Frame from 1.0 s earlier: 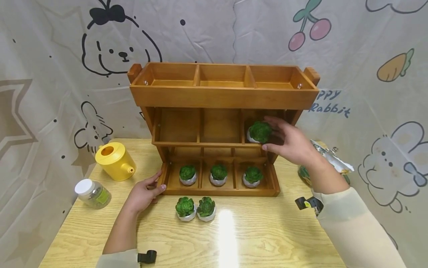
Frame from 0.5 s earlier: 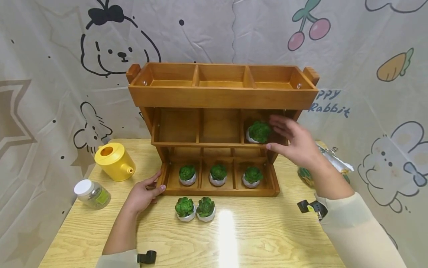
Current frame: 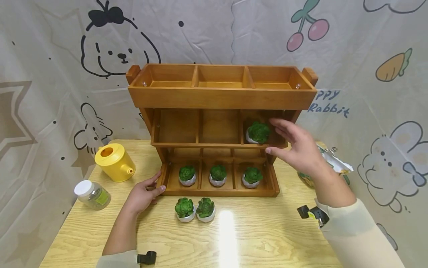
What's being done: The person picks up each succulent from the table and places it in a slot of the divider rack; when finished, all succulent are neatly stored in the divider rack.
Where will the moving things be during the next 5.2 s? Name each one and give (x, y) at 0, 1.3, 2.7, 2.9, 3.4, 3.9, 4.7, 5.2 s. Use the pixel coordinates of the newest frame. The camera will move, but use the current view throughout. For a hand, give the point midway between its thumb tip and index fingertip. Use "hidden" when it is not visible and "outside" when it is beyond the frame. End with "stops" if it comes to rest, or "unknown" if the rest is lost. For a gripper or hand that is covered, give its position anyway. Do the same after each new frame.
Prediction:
right hand: (267, 136) (243, 158) (213, 188) (210, 192) (205, 203) (203, 204) stops

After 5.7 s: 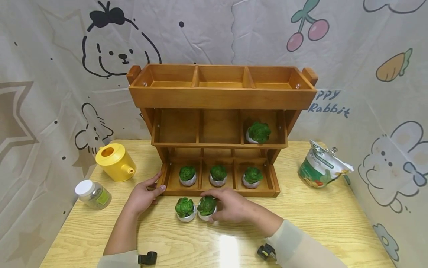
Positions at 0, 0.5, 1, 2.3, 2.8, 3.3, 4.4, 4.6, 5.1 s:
green succulent in white pot: (207, 208) (209, 204) (214, 195) (216, 169) (217, 155) (217, 141) (216, 134) stops
right hand: (205, 205) (207, 201) (211, 192) (213, 166) (214, 152) (215, 141) (214, 133) (214, 133) (217, 130)

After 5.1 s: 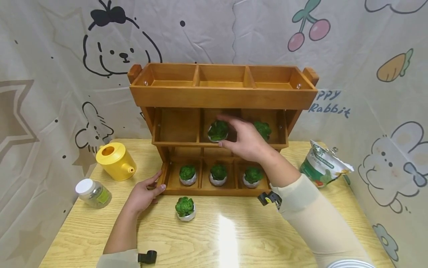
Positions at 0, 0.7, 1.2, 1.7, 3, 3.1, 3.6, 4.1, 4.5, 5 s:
right hand: (217, 130) (213, 137) (204, 151) (198, 164) (189, 191) (188, 192) (185, 205) stops

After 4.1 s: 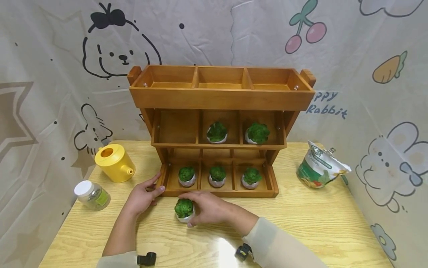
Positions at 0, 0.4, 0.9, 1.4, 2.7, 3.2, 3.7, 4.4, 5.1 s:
green succulent in white pot: (185, 210) (185, 210) (184, 210) (184, 207) (181, 188) (179, 178) (175, 170) (173, 154) (172, 140)
right hand: (183, 208) (183, 206) (183, 206) (182, 203) (180, 185) (178, 176) (174, 167) (172, 152) (172, 139)

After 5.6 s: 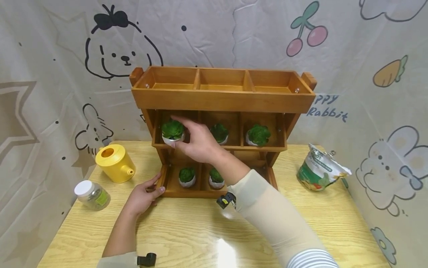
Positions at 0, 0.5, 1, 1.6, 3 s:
right hand: (173, 130) (172, 129) (173, 131) (176, 132) (197, 158)

